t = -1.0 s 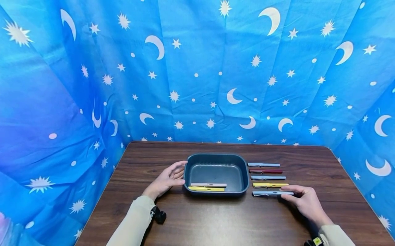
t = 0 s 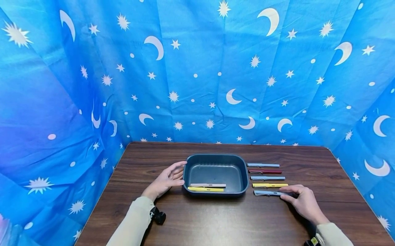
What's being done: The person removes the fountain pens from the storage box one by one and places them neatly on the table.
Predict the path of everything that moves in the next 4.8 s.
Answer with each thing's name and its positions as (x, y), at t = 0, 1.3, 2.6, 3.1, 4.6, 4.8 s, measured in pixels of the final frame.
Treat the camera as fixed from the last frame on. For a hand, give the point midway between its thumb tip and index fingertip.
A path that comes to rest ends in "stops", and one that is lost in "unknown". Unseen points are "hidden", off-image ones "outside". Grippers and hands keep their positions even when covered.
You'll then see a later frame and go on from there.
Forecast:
right hand: (270, 191) (269, 189) (268, 164) (249, 155) (204, 171) (204, 174)

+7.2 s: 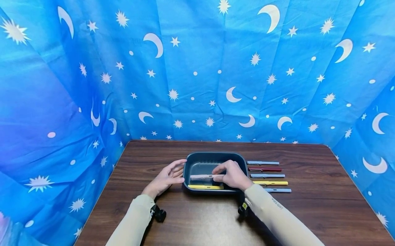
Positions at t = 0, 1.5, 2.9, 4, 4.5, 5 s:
pale pink fountain pen: (209, 176) (234, 170) (270, 183) (274, 196) stops
right hand: (204, 174) (228, 170) (266, 182) (271, 194) (271, 197) (272, 197)

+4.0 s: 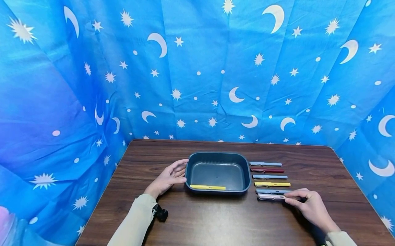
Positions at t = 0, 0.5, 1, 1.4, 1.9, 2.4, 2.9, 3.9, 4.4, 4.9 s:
right hand: (274, 195) (274, 198) (274, 199) (273, 199) (273, 198) (272, 198) (273, 197) (272, 168) (254, 160) (229, 160)

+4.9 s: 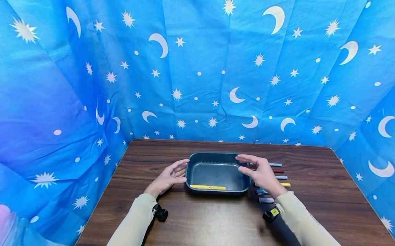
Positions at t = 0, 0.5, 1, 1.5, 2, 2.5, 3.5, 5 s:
yellow fountain pen: (208, 187) (208, 187) (208, 187) (208, 187) (208, 187) (209, 186) (211, 183) (210, 174)
right hand: (229, 160) (214, 166) (208, 173) (206, 180) (206, 182) (207, 182) (207, 179) (208, 170)

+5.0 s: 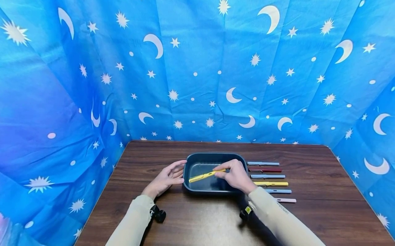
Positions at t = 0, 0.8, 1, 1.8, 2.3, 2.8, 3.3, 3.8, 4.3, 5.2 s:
yellow fountain pen: (208, 175) (215, 169) (217, 170) (229, 175) (244, 177) (260, 182) (273, 188) (277, 194) (279, 204) (279, 208)
right hand: (205, 171) (212, 169) (214, 170) (227, 173) (240, 175) (256, 180) (270, 188) (275, 194) (276, 202) (277, 207)

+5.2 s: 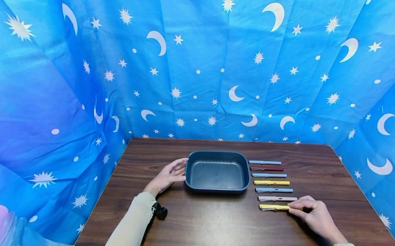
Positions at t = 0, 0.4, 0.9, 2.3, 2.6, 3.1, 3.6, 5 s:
right hand: (279, 206) (278, 206) (278, 206) (279, 205) (280, 195) (276, 176) (250, 163) (208, 177)

